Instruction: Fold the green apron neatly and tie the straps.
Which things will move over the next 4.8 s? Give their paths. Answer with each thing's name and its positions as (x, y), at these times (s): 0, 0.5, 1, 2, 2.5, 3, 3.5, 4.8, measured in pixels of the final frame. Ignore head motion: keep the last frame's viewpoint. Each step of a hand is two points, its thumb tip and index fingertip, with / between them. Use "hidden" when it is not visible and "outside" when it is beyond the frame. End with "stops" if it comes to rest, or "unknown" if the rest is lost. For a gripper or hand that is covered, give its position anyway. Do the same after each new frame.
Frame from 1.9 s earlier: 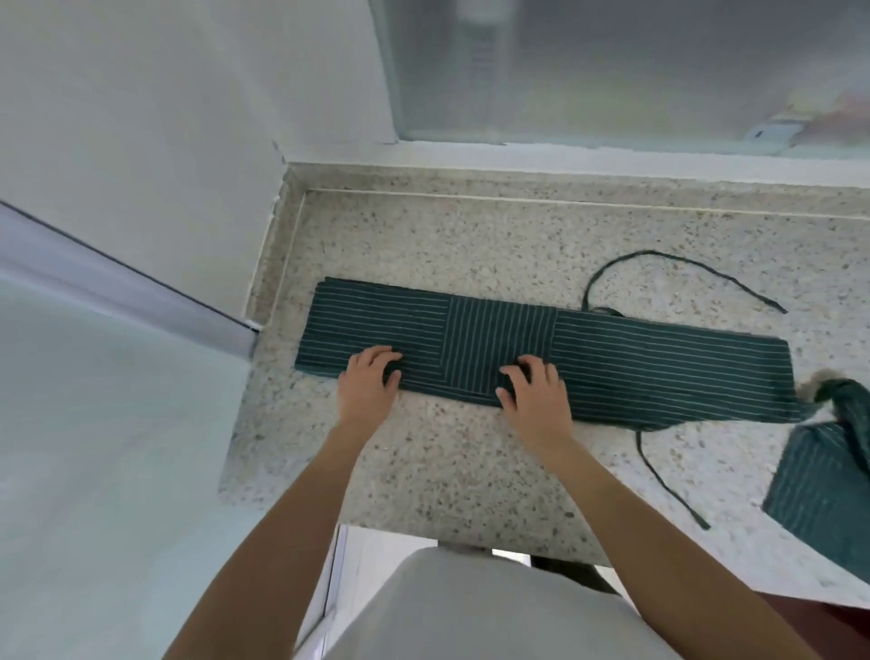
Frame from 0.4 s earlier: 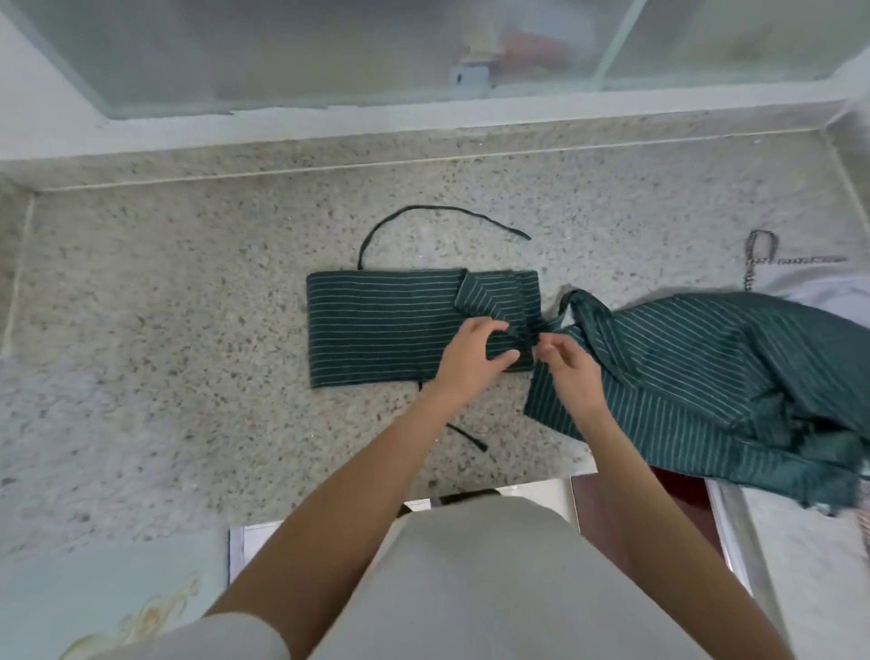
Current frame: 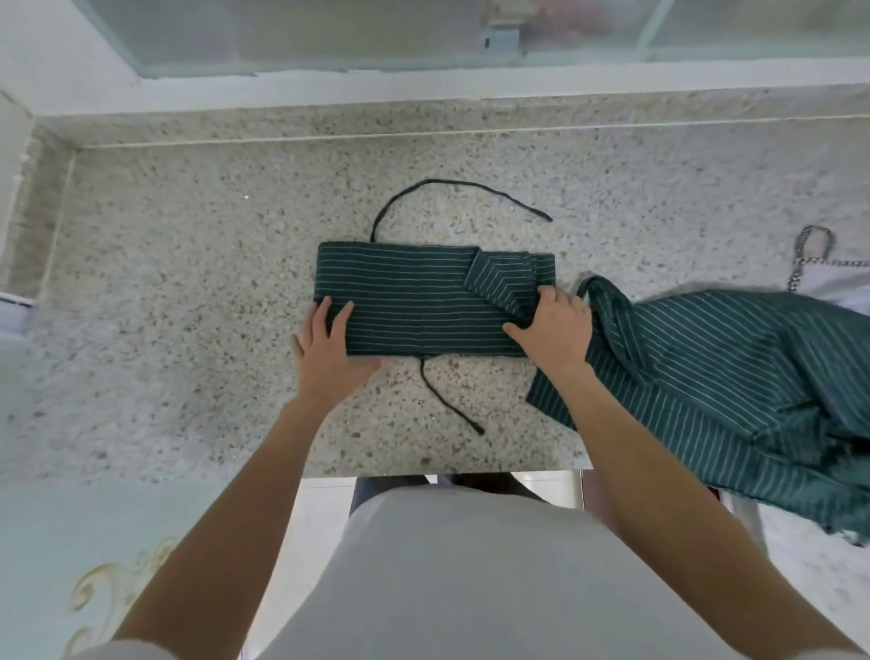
green striped apron: (435, 301) (446, 300) (430, 305) (424, 308) (423, 290) (459, 299) (510, 259) (518, 243)
left hand: (381, 356)/(347, 305) (336, 357)/(342, 320) (307, 355)/(327, 328) (315, 282)/(313, 290) (317, 336)/(293, 306) (365, 348)/(372, 338) (479, 191)/(477, 186) (476, 271)/(471, 231)
right hand: (504, 319)/(544, 290) (552, 291)/(557, 294) (543, 292)/(551, 298) (401, 380)/(404, 341) (443, 343)/(451, 331) (493, 363)/(498, 324) (540, 321)/(548, 327) (571, 249)/(573, 254)

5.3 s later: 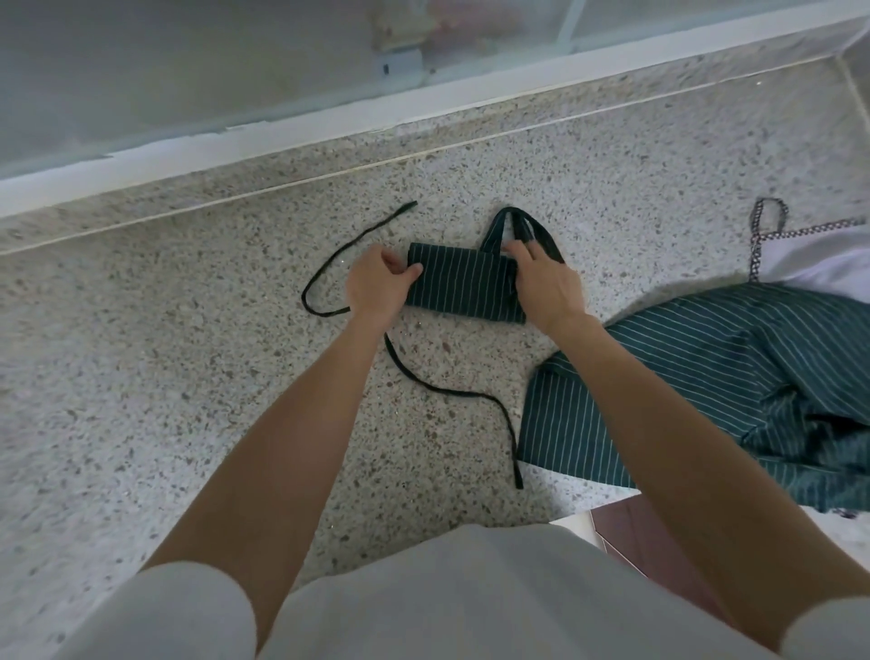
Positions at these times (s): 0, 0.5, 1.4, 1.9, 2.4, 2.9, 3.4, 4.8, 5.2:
green striped apron: (465, 283) (432, 345) (434, 354) (445, 391) (516, 289) (512, 354) (524, 371) (395, 331) (422, 345)
left hand: (419, 262)/(399, 261) (451, 384)/(441, 328) (425, 382)/(407, 338) (435, 413)/(428, 377) (415, 353)/(421, 340) (433, 418)/(440, 392) (469, 437)/(475, 416) (370, 345)/(368, 340) (396, 349)/(398, 343)
right hand: (528, 275)/(512, 243) (465, 384)/(458, 354) (454, 375)/(458, 321) (463, 417)/(460, 365) (518, 312)/(507, 314) (541, 365)/(539, 324) (560, 460)/(510, 375) (389, 344)/(404, 329) (410, 336)/(397, 326)

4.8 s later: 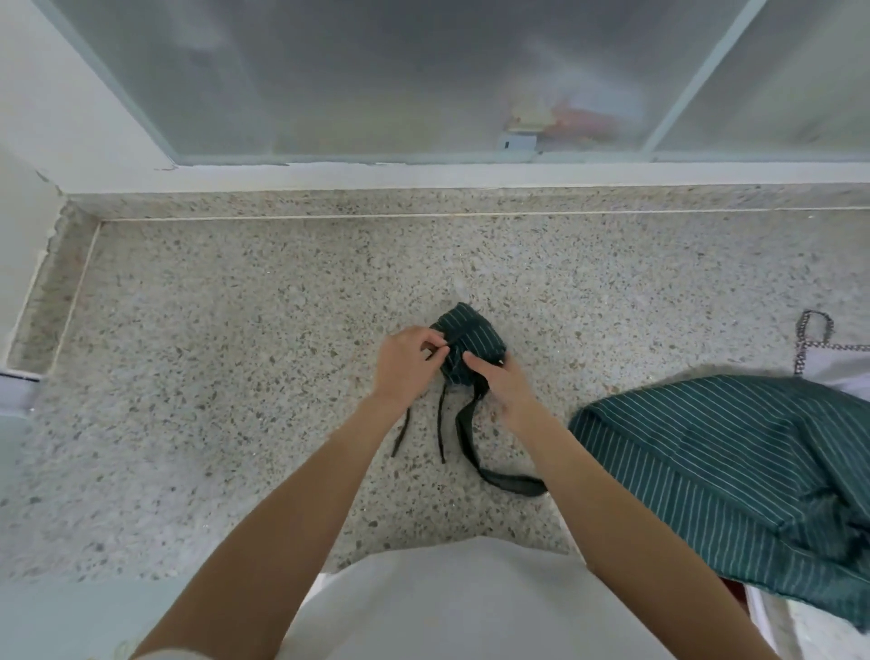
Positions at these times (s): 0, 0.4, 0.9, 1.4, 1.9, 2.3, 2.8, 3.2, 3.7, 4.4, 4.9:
green striped apron: (468, 340) (487, 360) (523, 346) (520, 357) (499, 384) (490, 383) (478, 368) (480, 367) (478, 366) (479, 386) (563, 504)
left hand: (444, 347)/(442, 343) (462, 359)/(465, 353) (462, 396)/(452, 385) (461, 343)/(459, 350) (477, 365)/(474, 360) (468, 369)/(477, 361) (430, 361)/(432, 356) (420, 367)/(426, 360) (479, 467)/(462, 452) (487, 471)/(473, 458) (718, 568)/(734, 545)
right hand: (461, 349)/(473, 342) (478, 348)/(469, 338) (493, 377)/(478, 363) (466, 356)/(481, 369) (496, 362)/(483, 357) (483, 363)/(477, 361) (490, 359)/(487, 351) (516, 360)/(511, 351) (493, 504)/(499, 475) (526, 497)/(529, 475) (762, 580)/(787, 534)

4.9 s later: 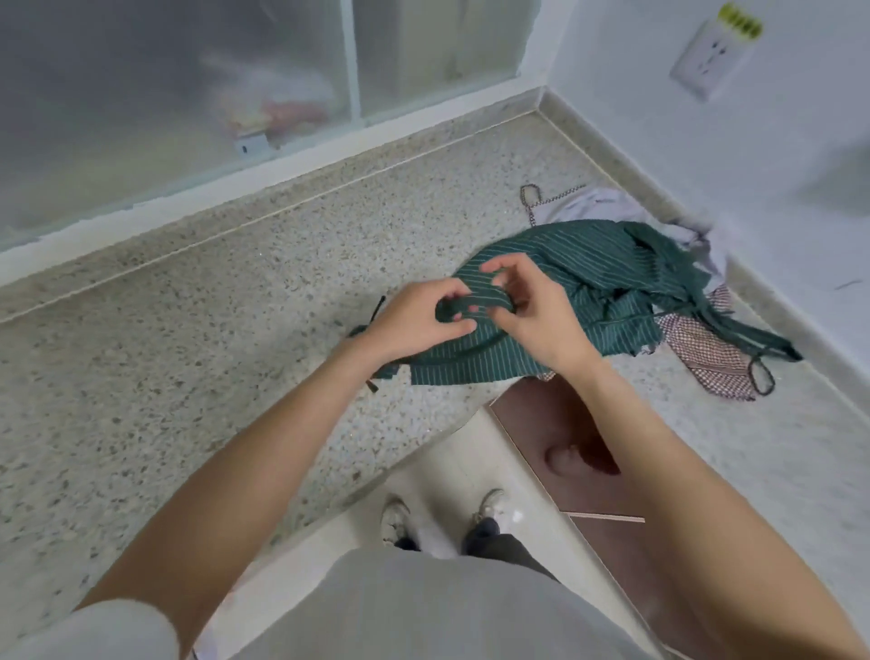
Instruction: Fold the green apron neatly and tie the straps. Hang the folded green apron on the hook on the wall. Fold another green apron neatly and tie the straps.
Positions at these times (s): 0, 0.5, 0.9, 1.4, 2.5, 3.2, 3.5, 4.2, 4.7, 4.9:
green striped apron: (381, 351) (736, 343) outside outside outside outside outside outside stops
green striped apron: (585, 293) (585, 293) (585, 293) (585, 293) (585, 293) (585, 293) (585, 293) (585, 293) (585, 293) (555, 297)
left hand: (475, 324)/(478, 307) (802, 193)/(835, 164) outside outside outside outside outside outside (554, 290)/(527, 249) (546, 270)/(515, 229)
right hand: (493, 313)/(483, 275) (832, 215)/(851, 209) outside outside outside outside outside outside (647, 295)/(648, 263) (625, 289)/(642, 235)

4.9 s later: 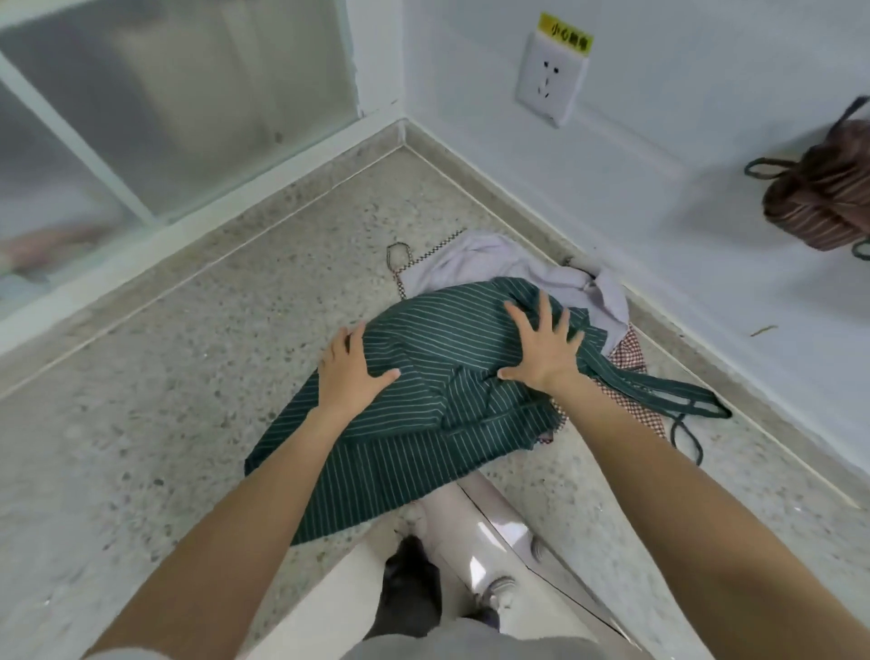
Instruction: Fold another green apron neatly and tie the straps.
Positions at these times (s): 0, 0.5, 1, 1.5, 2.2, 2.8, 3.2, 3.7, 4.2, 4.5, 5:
green striped apron: (428, 388) (373, 376) hidden hidden hidden outside outside outside outside outside outside
left hand: (401, 368)/(358, 322) (362, 354)/(359, 341) (199, 465)/(194, 465) outside unknown
right hand: (500, 374)/(509, 303) (508, 337)/(512, 329) (350, 447)/(338, 425) outside outside (61, 510)/(20, 539) outside (3, 496)/outside (11, 443)/(7, 428) outside outside

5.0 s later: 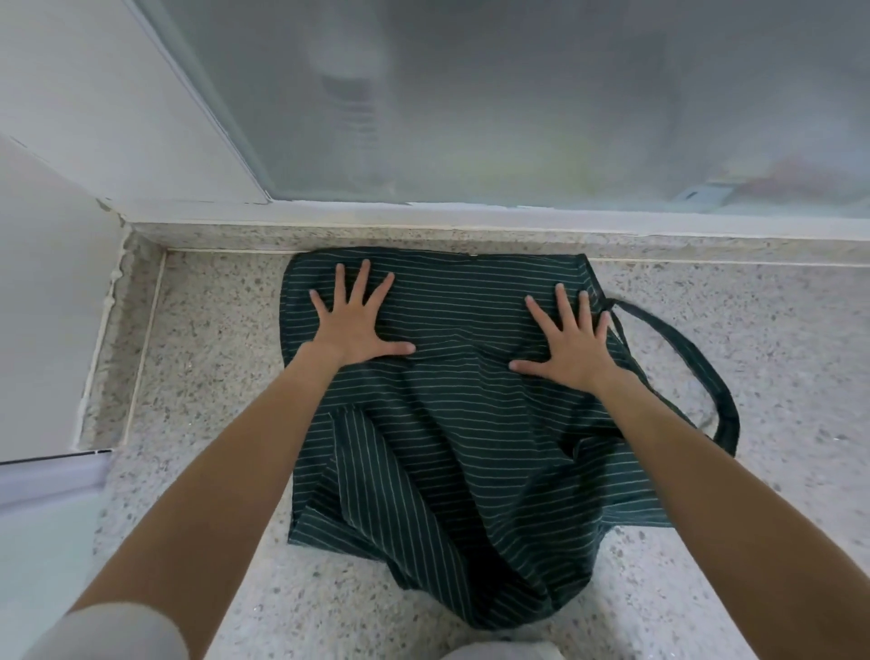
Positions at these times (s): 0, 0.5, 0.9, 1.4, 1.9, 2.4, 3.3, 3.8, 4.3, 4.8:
green striped apron: (469, 422) (476, 439) (479, 429) (478, 483) (481, 511) (511, 611) (480, 549) (496, 508) (559, 515) (604, 526)
left hand: (414, 348)/(391, 274) (425, 543)/(439, 489) (375, 544)/(385, 525) (395, 554)/(376, 544) (350, 572)/(328, 574) outside (477, 609)/(468, 543) (609, 525)/(571, 431) (663, 508)/(649, 438) (735, 582)/(715, 477)
right hand: (510, 365)/(528, 297) (501, 538)/(511, 530) (523, 569)/(521, 551) (408, 634)/(452, 595) (546, 585)/(553, 577) outside (629, 611)/(626, 578) (792, 485)/(786, 504) (847, 452)/(851, 430) (829, 530)/(825, 529)

